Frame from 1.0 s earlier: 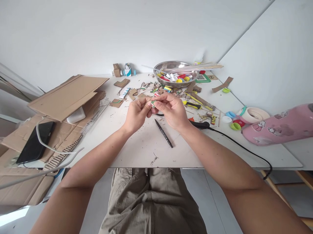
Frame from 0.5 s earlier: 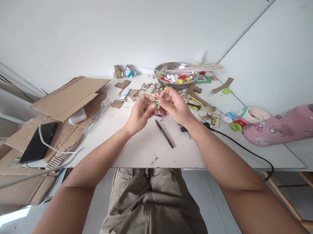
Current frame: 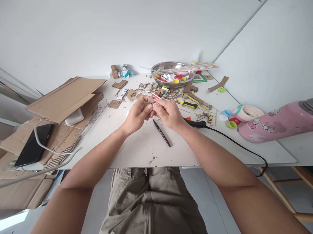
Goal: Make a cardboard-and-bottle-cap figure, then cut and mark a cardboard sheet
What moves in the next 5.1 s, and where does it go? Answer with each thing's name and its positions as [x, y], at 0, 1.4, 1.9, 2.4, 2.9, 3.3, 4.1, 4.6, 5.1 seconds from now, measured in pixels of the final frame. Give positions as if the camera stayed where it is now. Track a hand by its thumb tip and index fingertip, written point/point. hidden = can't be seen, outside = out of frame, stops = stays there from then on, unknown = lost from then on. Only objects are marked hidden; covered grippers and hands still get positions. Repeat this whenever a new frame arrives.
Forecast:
small brown and green cardboard piece: [153, 107] [144, 101] [154, 130] [151, 129] stops
red and white printed cardboard piece: [156, 97] [157, 93] [156, 95] [151, 105] [148, 100] [151, 100] [151, 103] [150, 103] [152, 101]
left hand: [156, 103]/[150, 104] [151, 95]/[140, 102] [154, 131]/[155, 132] [153, 98]/[149, 101] [155, 100]/[148, 105] [154, 104]/[147, 103] [153, 106]/[146, 106] [151, 105]/[141, 106] [156, 105]/[146, 106]
right hand: [153, 103]/[156, 115] [158, 98]/[159, 97] [151, 103]/[157, 100] [145, 105]/[152, 105] [143, 106]/[152, 105] [146, 105]/[153, 104] [149, 108]/[152, 105] [147, 108]/[151, 104] [146, 105]/[151, 102]

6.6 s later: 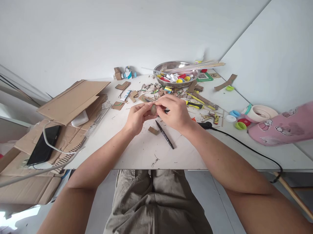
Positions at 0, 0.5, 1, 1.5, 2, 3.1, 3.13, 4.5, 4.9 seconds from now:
left hand: [156, 103]/[152, 109] [160, 108]/[155, 105] [164, 111]/[154, 111] [163, 107]/[152, 110] [165, 108]/[152, 112] [161, 104]/[148, 108] [160, 104]/[148, 108] [155, 107]/[148, 107] [156, 102]/[149, 106]
right hand: [156, 106]/[150, 110] [147, 105]/[159, 109] [154, 104]/[165, 112] [152, 99]/[163, 112] [157, 96]/[161, 114] [148, 109]/[156, 108] [149, 108]/[157, 108] [153, 108]/[156, 106] [153, 107]/[157, 106]

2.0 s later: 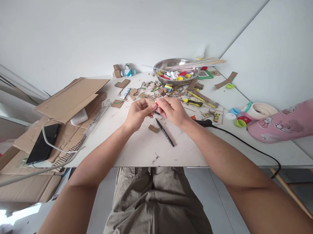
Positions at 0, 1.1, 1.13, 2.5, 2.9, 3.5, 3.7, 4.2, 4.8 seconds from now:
left hand: [165, 106]/[152, 110] [161, 102]/[148, 106] [161, 102]/[148, 105] [156, 105]/[148, 105] [156, 99]/[149, 104] [159, 102]/[149, 106] [160, 101]/[150, 106] [161, 101]/[148, 106] [164, 104]/[148, 107]
right hand: [158, 93]/[161, 112] [149, 107]/[157, 106] [149, 106]/[157, 105] [153, 106]/[157, 104] [153, 105]/[157, 104] [152, 105]/[155, 105] [151, 104]/[153, 103] [147, 106]/[155, 104] [151, 106]/[160, 112]

